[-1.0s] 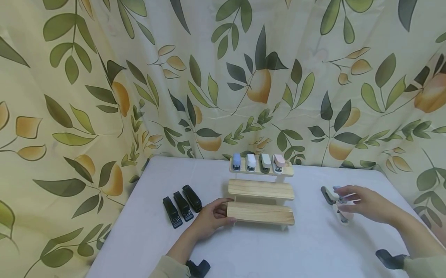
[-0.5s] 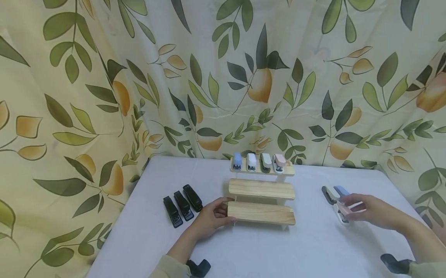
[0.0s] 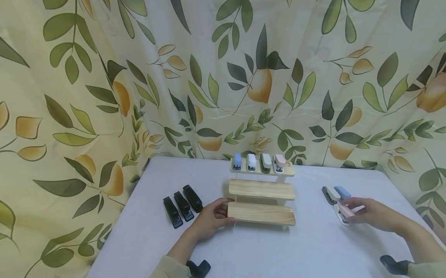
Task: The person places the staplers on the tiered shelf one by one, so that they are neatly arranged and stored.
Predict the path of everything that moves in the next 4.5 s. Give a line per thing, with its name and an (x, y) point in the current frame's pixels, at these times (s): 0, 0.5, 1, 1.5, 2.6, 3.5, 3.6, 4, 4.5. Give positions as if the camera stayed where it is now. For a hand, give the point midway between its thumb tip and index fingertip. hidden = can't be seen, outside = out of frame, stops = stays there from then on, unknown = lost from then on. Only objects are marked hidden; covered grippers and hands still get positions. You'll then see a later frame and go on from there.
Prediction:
pink and white mini stapler: (344, 212) (345, 212) (344, 213) (344, 212) (343, 214) (331, 207) (328, 206) (319, 205) (311, 201)
right hand: (350, 210) (350, 210) (350, 209) (347, 210) (346, 211) (332, 205) (330, 205) (319, 203) (311, 199)

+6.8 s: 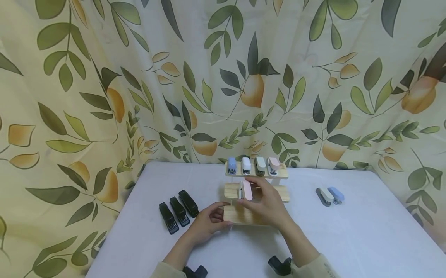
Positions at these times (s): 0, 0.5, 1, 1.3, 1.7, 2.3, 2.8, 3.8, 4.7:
pink and white mini stapler: (246, 191) (240, 189) (238, 187) (237, 186) (238, 186) (238, 185) (237, 186) stops
right hand: (249, 189) (245, 188) (243, 187) (242, 186) (242, 185) (242, 186) (244, 187) (265, 193) (300, 191)

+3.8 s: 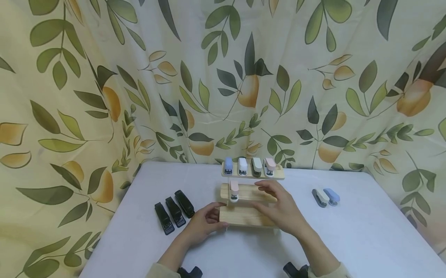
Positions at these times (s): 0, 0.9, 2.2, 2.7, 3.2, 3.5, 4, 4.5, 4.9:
right hand: (261, 193) (296, 192) (323, 194) (327, 195) stops

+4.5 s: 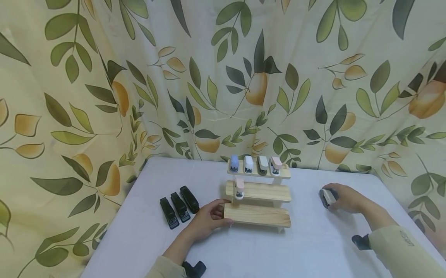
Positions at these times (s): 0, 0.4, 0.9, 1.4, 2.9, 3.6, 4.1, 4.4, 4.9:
green and cream mini stapler: (328, 197) (328, 198) (325, 197) (320, 198) (300, 196) (286, 197) (275, 197) (268, 196) (259, 193)
right hand: (332, 198) (333, 198) (329, 198) (325, 198) (305, 195) (291, 196) (280, 196) (273, 194) (265, 194)

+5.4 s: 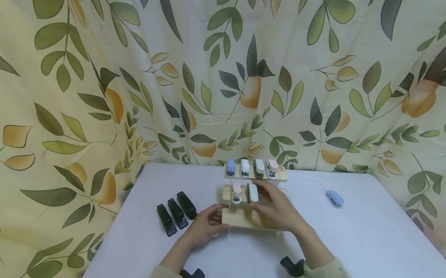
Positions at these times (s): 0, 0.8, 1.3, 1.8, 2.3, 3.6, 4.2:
right hand: (258, 192) (257, 190) (257, 189) (257, 190) (257, 190) (263, 195) (280, 196)

